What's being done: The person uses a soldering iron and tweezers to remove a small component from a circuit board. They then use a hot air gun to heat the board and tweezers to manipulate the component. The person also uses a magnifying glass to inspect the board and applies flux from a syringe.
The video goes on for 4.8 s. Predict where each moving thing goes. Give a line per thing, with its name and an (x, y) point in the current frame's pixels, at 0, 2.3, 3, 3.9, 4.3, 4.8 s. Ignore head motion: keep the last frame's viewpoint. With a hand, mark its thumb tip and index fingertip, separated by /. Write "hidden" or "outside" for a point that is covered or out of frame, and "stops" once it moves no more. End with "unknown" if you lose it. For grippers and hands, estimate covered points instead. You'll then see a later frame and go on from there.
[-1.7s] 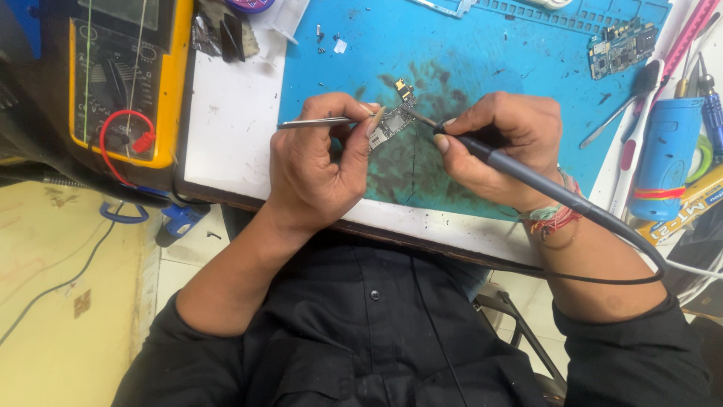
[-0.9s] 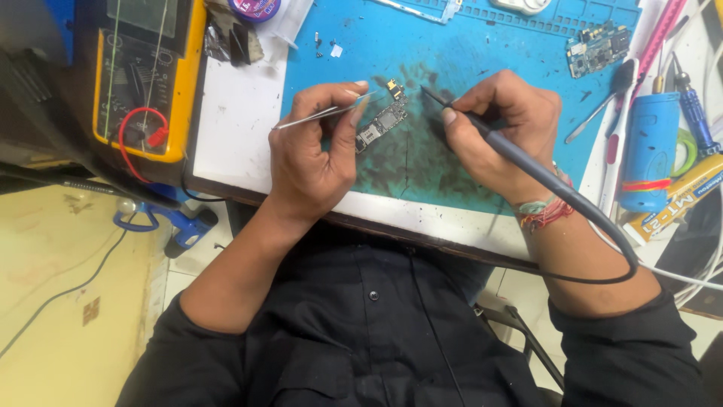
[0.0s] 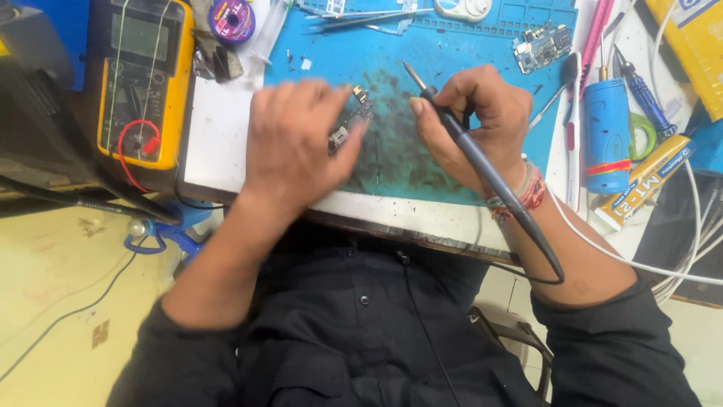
metal tweezers: (367, 16) (367, 16) (367, 16) (367, 16) (367, 16) (382, 24)
small narrow circuit board: (350, 124) (366, 132) (366, 132) (365, 142) (375, 141) (401, 140)
black and yellow hot air gun: (28, 79) (84, 129) (88, 133) (158, 143) (134, 88) (166, 113)
left hand: (358, 127)/(347, 87) (48, 135)/(21, 96) (131, 164)/(75, 140) (142, 239)/(136, 139) (126, 128)/(145, 57) (129, 94)/(143, 82)

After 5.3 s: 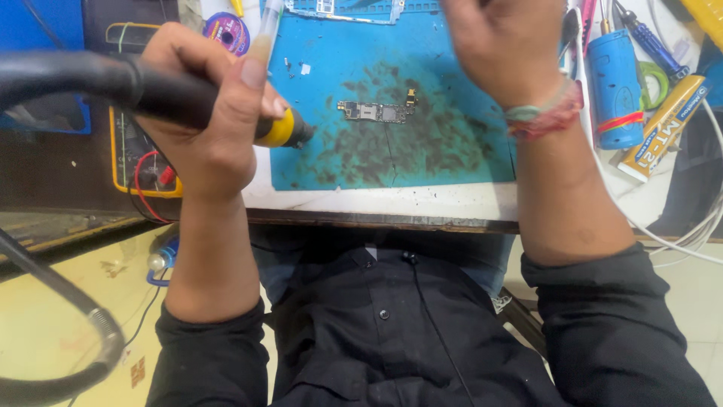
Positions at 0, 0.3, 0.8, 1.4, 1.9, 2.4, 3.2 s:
metal tweezers: (416, 34) (468, 40) (371, 91) (287, 49) (301, 87) (454, 35) (557, 6)
black and yellow hot air gun: (215, 107) (200, 141) (160, 244) (142, 282) (179, 268) (307, 71) (332, 99)
clear flux syringe: (269, 25) (269, 25) (269, 25) (268, 39) (268, 51) hidden hidden
purple wire spool: (227, 34) (227, 34) (227, 34) (236, 60) (205, 77) stops
left hand: (251, 57)/(231, 83) (218, 93)/(212, 114) (75, 314)/(103, 277) (51, 368)/(59, 320) (106, 332)/(107, 286) outside/(346, 33) (407, 21)/(378, 21)

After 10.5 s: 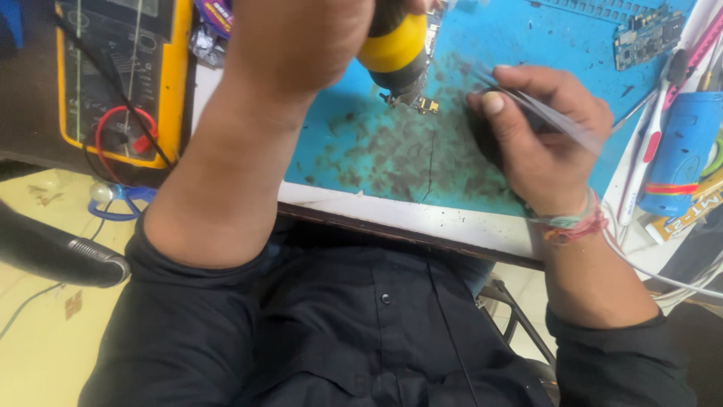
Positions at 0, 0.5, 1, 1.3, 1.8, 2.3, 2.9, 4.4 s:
metal tweezers: (537, 107) (533, 118) (524, 116) (525, 120) (526, 122) (523, 127) stops
black and yellow hot air gun: hidden hidden (387, 6) (388, 9) outside outside stops
right hand: (493, 95)/(505, 73) (473, 113)/(483, 98) (465, 111)/(476, 100) (466, 119)/(477, 101) (467, 122)/(481, 104) stops

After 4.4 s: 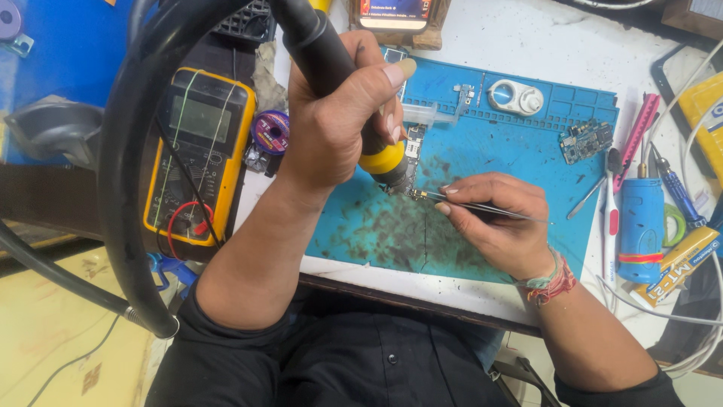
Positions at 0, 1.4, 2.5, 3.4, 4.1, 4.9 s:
metal tweezers: (483, 208) (490, 206) hidden hidden (507, 187) (531, 143)
black and yellow hot air gun: (365, 127) (364, 130) (368, 133) (369, 134) (352, 127) (329, 103)
left hand: (394, 74)/(376, 94) (393, 70)/(373, 99) (393, 72)/(376, 107) (393, 76)/(377, 107) (362, 57)/(361, 83) (245, 57)/(286, 97)

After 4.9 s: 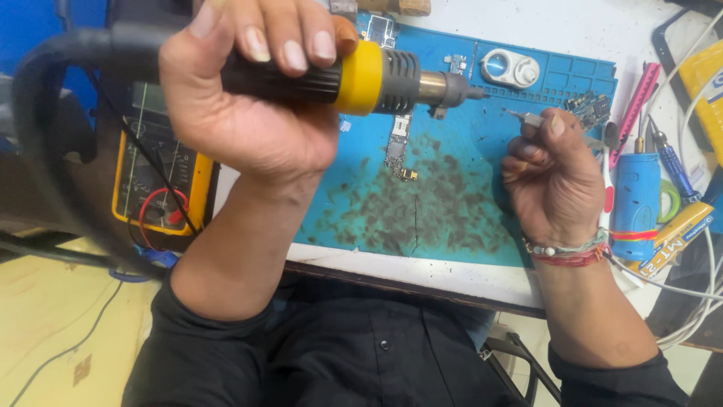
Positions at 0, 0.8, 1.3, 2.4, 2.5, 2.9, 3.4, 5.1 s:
metal tweezers: (533, 120) (529, 115) (554, 128) (517, 152) (517, 153) (517, 155) (511, 151) (462, 198)
black and yellow hot air gun: (311, 75) (329, 80) (312, 75) outside (2, 171) (36, 148) (51, 183) (51, 183)
left hand: (205, 17)/(259, 68) (239, 21)/(288, 71) (200, 25)/(260, 66) outside/(12, 150) outside (3, 204)/(83, 187) (105, 229)/(171, 227) outside
right hand: (560, 124)/(554, 122) (557, 118)/(553, 120) (550, 123)/(550, 118) (477, 153)/(487, 141) (477, 153)/(487, 141) (475, 158)/(484, 148) (470, 155)/(479, 146) (442, 186)/(446, 179)

